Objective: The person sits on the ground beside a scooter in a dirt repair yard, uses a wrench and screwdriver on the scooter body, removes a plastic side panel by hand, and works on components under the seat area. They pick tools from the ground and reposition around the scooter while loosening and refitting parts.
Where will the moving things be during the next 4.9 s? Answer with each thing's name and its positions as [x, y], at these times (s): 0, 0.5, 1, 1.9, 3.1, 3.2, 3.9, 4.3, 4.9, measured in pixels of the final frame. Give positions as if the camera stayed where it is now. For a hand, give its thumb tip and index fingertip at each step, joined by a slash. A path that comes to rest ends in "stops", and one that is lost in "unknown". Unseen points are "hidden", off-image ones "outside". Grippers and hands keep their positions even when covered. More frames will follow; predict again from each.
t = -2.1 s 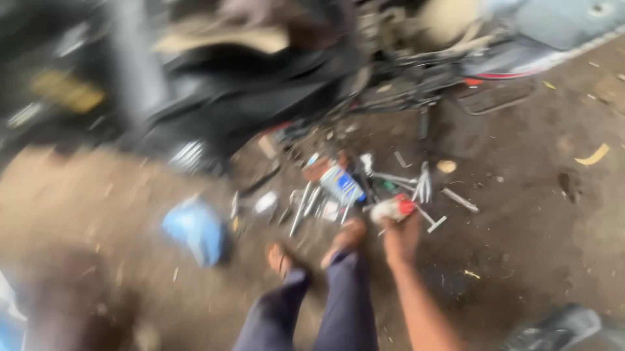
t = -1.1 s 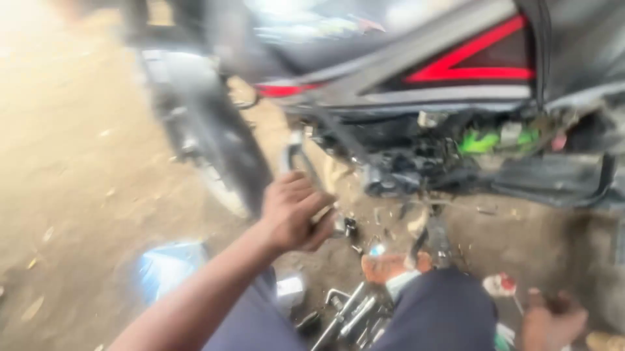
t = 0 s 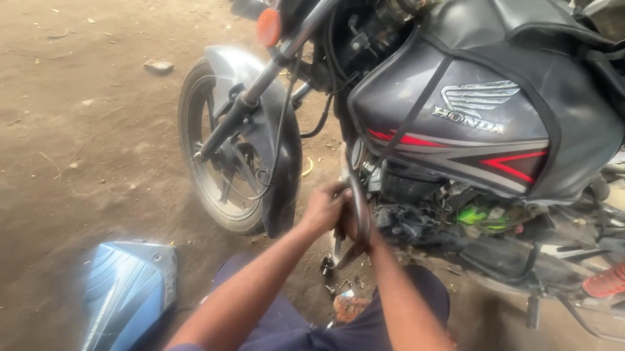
black tank cover strap: [398, 135] [393, 140] [390, 133] [385, 146] [387, 141] [388, 141] [386, 128] [387, 135] [387, 140]
left hand: [350, 191]/[351, 186] [354, 171]/[350, 168] [362, 188]/[364, 182] [367, 181]/[361, 180] [366, 180]/[362, 181] [366, 181]/[363, 183] [390, 171]/[389, 168] [372, 197]/[374, 188] [369, 194]/[367, 192]
right hand: [336, 201]/[332, 200] [353, 187]/[354, 176] [371, 182]/[371, 185] [376, 180]/[379, 178] [360, 200]/[358, 189] [359, 197]/[359, 192] [361, 213]/[357, 204] [378, 192]/[374, 190] [368, 193]/[370, 188]

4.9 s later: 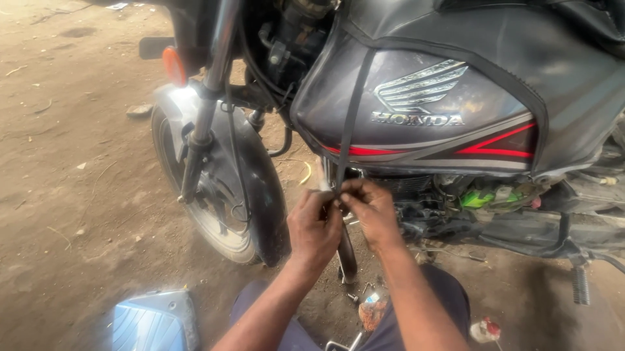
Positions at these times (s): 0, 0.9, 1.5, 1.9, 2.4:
left hand: [335, 201]/[333, 199] [331, 197]/[333, 197] [332, 200]/[333, 203] [333, 199]/[336, 201] [343, 189]/[345, 189]
right hand: [340, 198]/[340, 192] [342, 201]/[334, 199] [346, 203]/[343, 197] [342, 200]/[338, 199] [341, 211]/[340, 205]

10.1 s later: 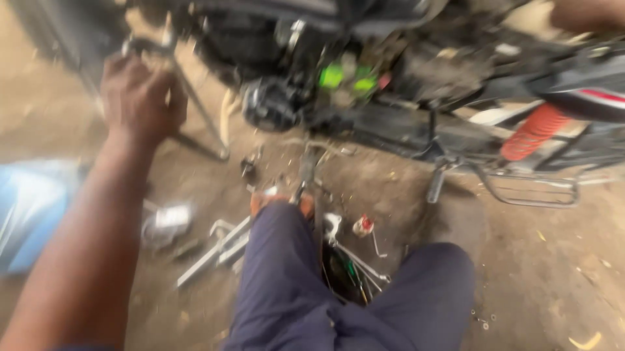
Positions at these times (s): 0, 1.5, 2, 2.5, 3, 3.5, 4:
large steel sliding T-handle socket wrench: [213, 253] [213, 253] [213, 253] [213, 253] [219, 248] [217, 247] [295, 223]

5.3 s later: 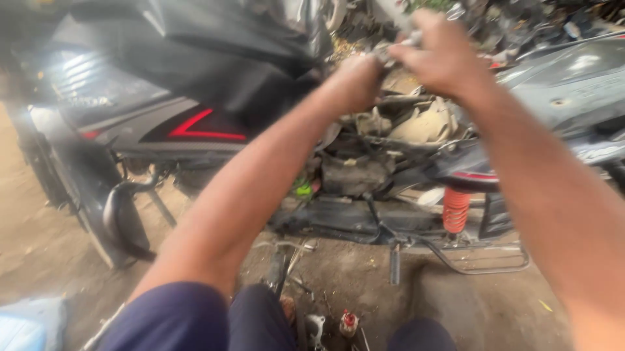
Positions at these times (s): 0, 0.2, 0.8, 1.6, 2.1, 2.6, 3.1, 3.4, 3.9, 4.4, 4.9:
large steel sliding T-handle socket wrench: [405, 34] [364, 39] [378, 47] [359, 30] [355, 19] [380, 35] [390, 28] [397, 15] [317, 347] [364, 344] [366, 324]
gray plastic side panel with red stripe: [571, 90] [571, 90] [571, 90] [571, 90] [571, 90] [571, 90] [571, 90] [571, 90] [565, 97] [560, 103] [555, 108]
left hand: [375, 96]/[377, 83] [365, 89]/[372, 74] [352, 87]/[357, 71] [379, 41]/[366, 23] [362, 43]/[355, 24] [368, 60]/[362, 40] [371, 47]/[368, 42] [393, 48]/[382, 27] outside outside/[362, 350] [398, 272]/[399, 259]
right hand: [392, 53]/[407, 45] [369, 61]/[383, 51] [372, 33]/[377, 48] [361, 13]/[345, 14] [353, 24]/[356, 27] [380, 42]/[388, 28] [355, 93]/[362, 81] [369, 104]/[374, 99] outside outside [597, 103]/[582, 98]

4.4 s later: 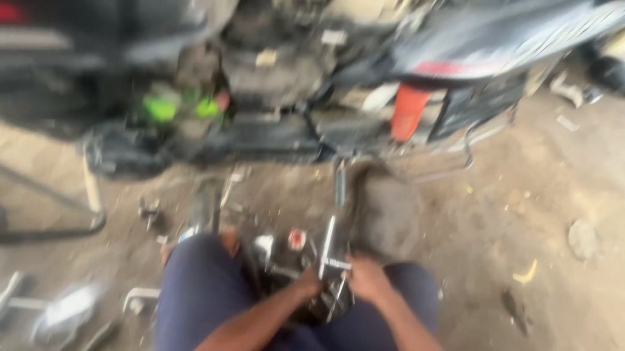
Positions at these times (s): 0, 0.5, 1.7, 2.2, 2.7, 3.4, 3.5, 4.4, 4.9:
small white squeeze bottle with red cap: [297, 239] [297, 239] [297, 239] [297, 239] [297, 239] [299, 230] [318, 229] [337, 212] [335, 212]
large steel sliding T-handle socket wrench: [326, 253] [300, 267] stops
gray plastic side panel with red stripe: outside outside [260, 296] [119, 150] [110, 258] [140, 299] [151, 296] [78, 321] [72, 332]
left hand: [331, 278]/[325, 258] [358, 192]/[358, 175] [229, 316]/[217, 313] [130, 199]/[85, 151] [70, 293]/[28, 268] outside/[78, 348] outside/[74, 330] [91, 347]/[67, 331] [104, 343]/[78, 331]
right hand: [348, 272]/[348, 257] outside [418, 157]/[392, 124] [346, 97]/[365, 79] [318, 201]/[313, 185] [304, 228]/[305, 234] [325, 224]/[322, 229] [321, 222]/[343, 202] [318, 223]/[339, 202]

